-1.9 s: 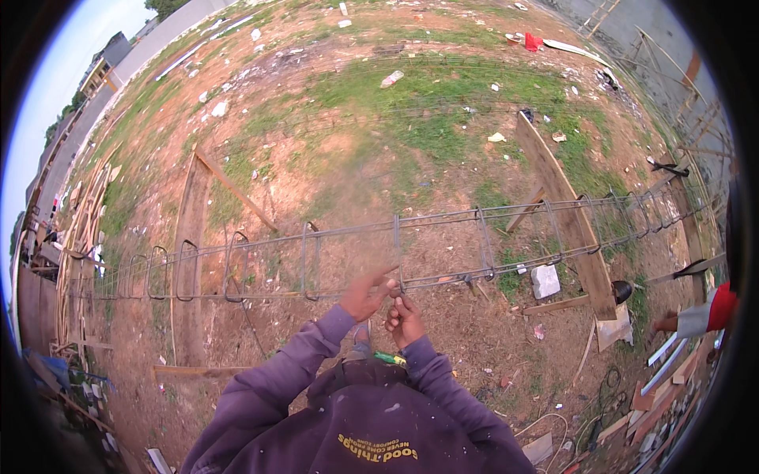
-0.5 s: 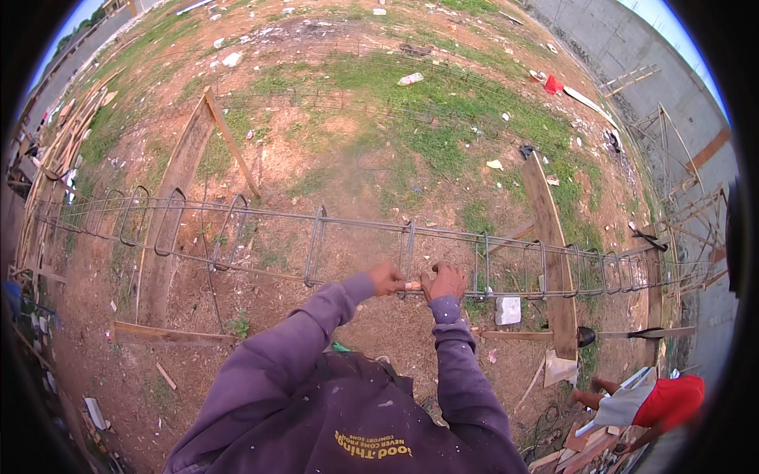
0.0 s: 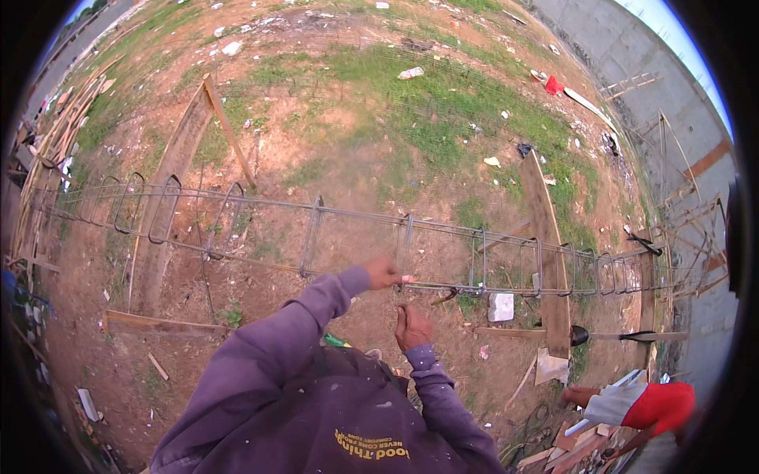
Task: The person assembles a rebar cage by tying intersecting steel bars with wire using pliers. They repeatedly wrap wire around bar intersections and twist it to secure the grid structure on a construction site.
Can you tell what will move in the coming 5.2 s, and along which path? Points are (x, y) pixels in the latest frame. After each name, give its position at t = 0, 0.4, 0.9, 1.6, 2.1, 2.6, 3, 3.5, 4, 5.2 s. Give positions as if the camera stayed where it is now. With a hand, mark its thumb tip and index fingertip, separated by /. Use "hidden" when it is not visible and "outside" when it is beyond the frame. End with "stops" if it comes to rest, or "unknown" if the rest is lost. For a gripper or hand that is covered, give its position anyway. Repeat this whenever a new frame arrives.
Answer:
pliers with yellow-green handles: (447, 296) (447, 296) (453, 297) (525, 336) (441, 324) (438, 313) (429, 318) (452, 308) (454, 313) (447, 311)
right hand: (400, 311)/(403, 308) (407, 299)/(408, 292) (449, 300)/(456, 298) (521, 328)/(524, 316) (442, 347)/(433, 312) (437, 333)/(438, 303) (424, 331)/(430, 324) (448, 320)/(459, 299) (450, 328)/(461, 315) (449, 322)/(453, 327)

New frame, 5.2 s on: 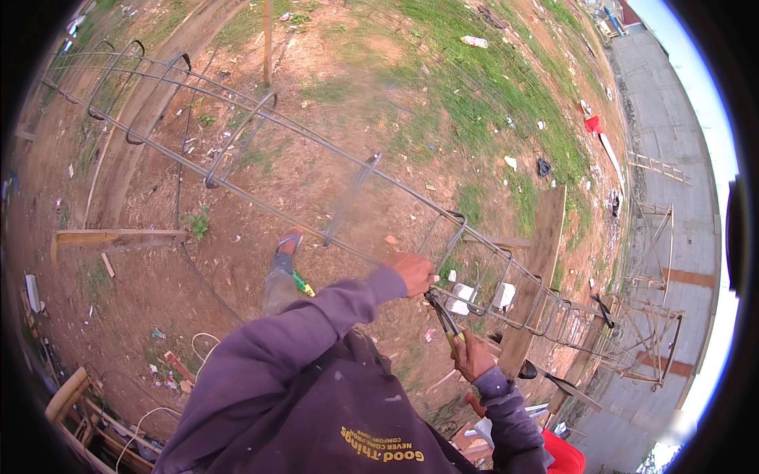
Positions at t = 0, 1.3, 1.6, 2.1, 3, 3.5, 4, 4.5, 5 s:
pliers with yellow-green handles: (447, 321) (434, 308) (442, 319) (427, 323) (418, 330) (418, 324) (413, 328) (418, 327) (412, 322)
thin tie wire: (428, 292) hidden hidden (423, 286) (424, 283) (424, 283) (425, 286) (423, 284) (417, 276)
left hand: (434, 280)/(423, 280) (429, 275)/(421, 273) (433, 277)/(419, 276) (432, 276)/(420, 272) (440, 312)/(432, 325) (438, 317)/(432, 315) (416, 295)/(425, 289) (429, 325)/(418, 321) (441, 339)/(437, 331)
right hand: (454, 341)/(452, 344) (427, 351)/(438, 329) (442, 343)/(452, 332) (418, 353)/(418, 341) (407, 350)/(414, 337) (408, 341)/(416, 334) (398, 352)/(393, 349) (407, 353)/(423, 327) (387, 343)/(396, 332)

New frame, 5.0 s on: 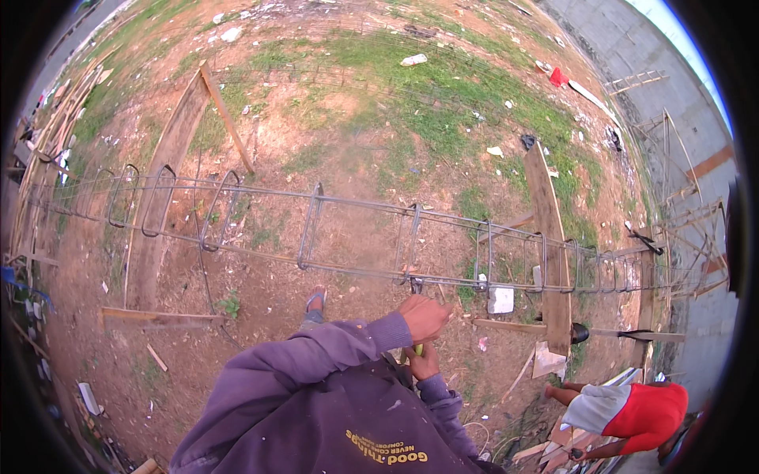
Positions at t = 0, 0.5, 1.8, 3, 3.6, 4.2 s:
pliers with yellow-green handles: (417, 320) (429, 314) (533, 360) (432, 285) stops
left hand: (442, 323)/(436, 318) (442, 326)/(434, 323) (365, 215)/(362, 227) (355, 330)/(361, 328) (417, 357)/(419, 369) (416, 355)/(414, 356)
right hand: (405, 350)/(413, 338) (432, 333)/(440, 328) (518, 361)/(525, 347) (424, 279)/(436, 275) (443, 328)/(420, 315) (424, 327)/(413, 334)

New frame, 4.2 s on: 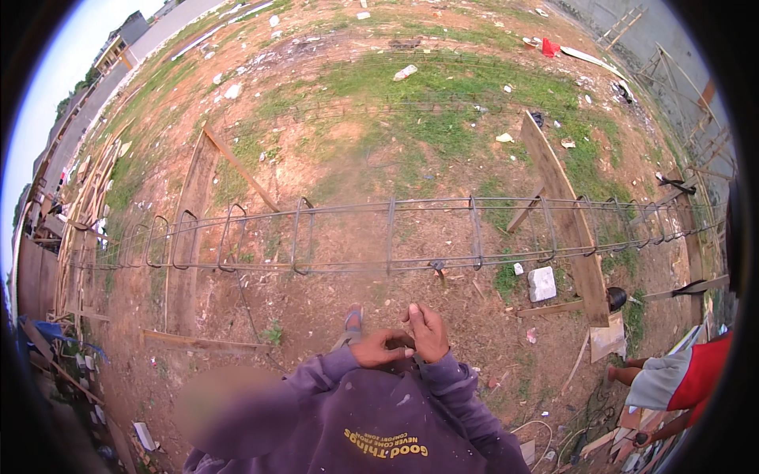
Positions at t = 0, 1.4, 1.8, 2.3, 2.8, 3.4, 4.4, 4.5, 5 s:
thin tie wire: (406, 332) (388, 332) (442, 271) (428, 292) (414, 281) (387, 215) (379, 227) (380, 224) (391, 217)
left hand: (409, 339)/(413, 343) (369, 324)/(359, 324) (402, 199)/(404, 194) (399, 205)/(394, 208) (399, 201)/(391, 208) (385, 199)/(386, 205) (374, 217)/(373, 228) (375, 216)/(379, 222) (387, 212)/(390, 214)
right hand: (411, 309)/(405, 319) (414, 341)/(411, 330) (443, 274)/(439, 275) (429, 295)/(426, 297) (411, 282)/(413, 285) (382, 230)/(385, 228) (367, 239)/(373, 239) (367, 233)/(373, 236) (379, 243)/(381, 246)

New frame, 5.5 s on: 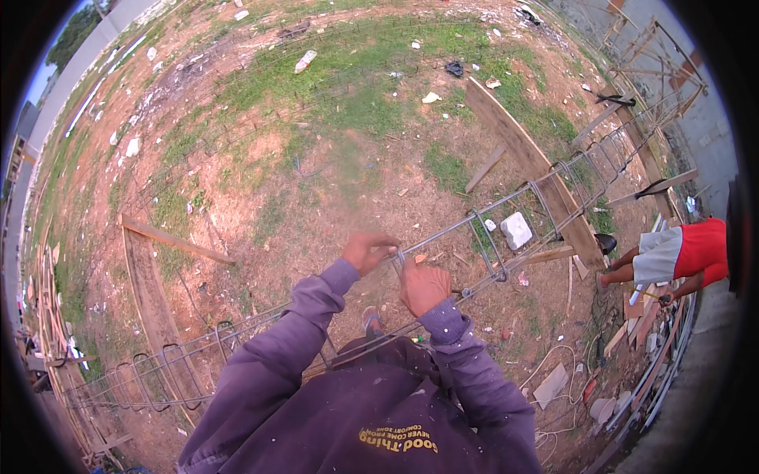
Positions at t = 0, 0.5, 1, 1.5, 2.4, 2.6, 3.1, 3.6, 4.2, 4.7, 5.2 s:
thin tie wire: (400, 255) (405, 243) (390, 239) (380, 249) (392, 250) (392, 248) (386, 243) (392, 245) (399, 250) (399, 256) (405, 260)
left hand: (393, 250)/(395, 244) (396, 250)/(398, 246) (382, 253)/(382, 251) (375, 245)/(374, 247) (389, 244)/(385, 244) (390, 239)/(387, 241) (388, 238)/(383, 235) (390, 235)/(390, 238) (404, 250)/(391, 252) (396, 251)/(386, 252) (402, 251)/(393, 252)
right hand: (404, 274)/(410, 273) (413, 235)/(425, 232) (397, 229)/(406, 225) (394, 256)/(394, 249) (408, 284)/(412, 275) (406, 278)/(407, 271) (395, 268)/(395, 264) (404, 255)/(406, 253) (400, 250)/(406, 246) (409, 275)/(404, 259) (417, 267)/(411, 266)

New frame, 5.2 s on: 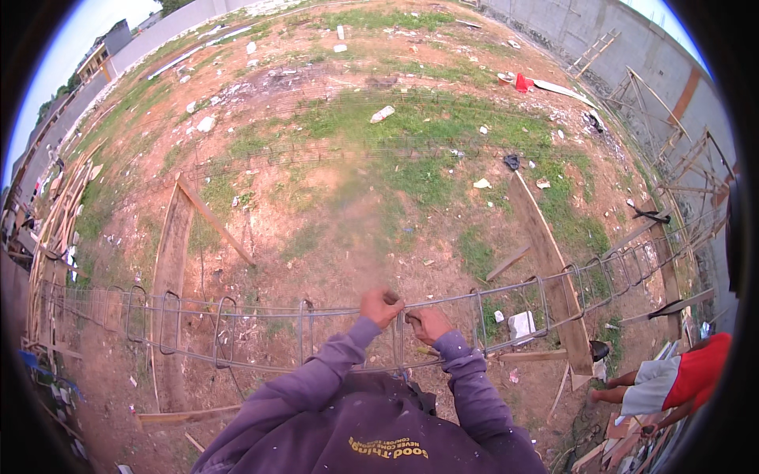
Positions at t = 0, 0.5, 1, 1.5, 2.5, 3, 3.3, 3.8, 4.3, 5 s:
pliers with yellow-green handles: (421, 348) (421, 348) (421, 348) (421, 348) (458, 316) (472, 286) (438, 277) (431, 266) (459, 285) (444, 344)
thin tie wire: (403, 309) (404, 298) (404, 291) (407, 296) (407, 297) (399, 303) (398, 300) hidden hidden hidden
left hand: (404, 300)/(395, 300) (402, 295)/(404, 289) (408, 306)/(404, 293) (406, 291)/(403, 287) (413, 296)/(406, 293) (400, 311)/(401, 285) (399, 311)/(400, 284) (435, 279)/(418, 233) (473, 304)/(462, 297) (440, 364)/(443, 353)
right hand: (411, 318)/(407, 316) (413, 311)/(415, 309) (407, 290)/(407, 289) (409, 303)/(420, 306) (495, 318)/(501, 312) (468, 283)/(479, 266) (433, 275)/(447, 259) (413, 261)/(421, 265) (414, 294)/(424, 276) (409, 316)/(415, 308)

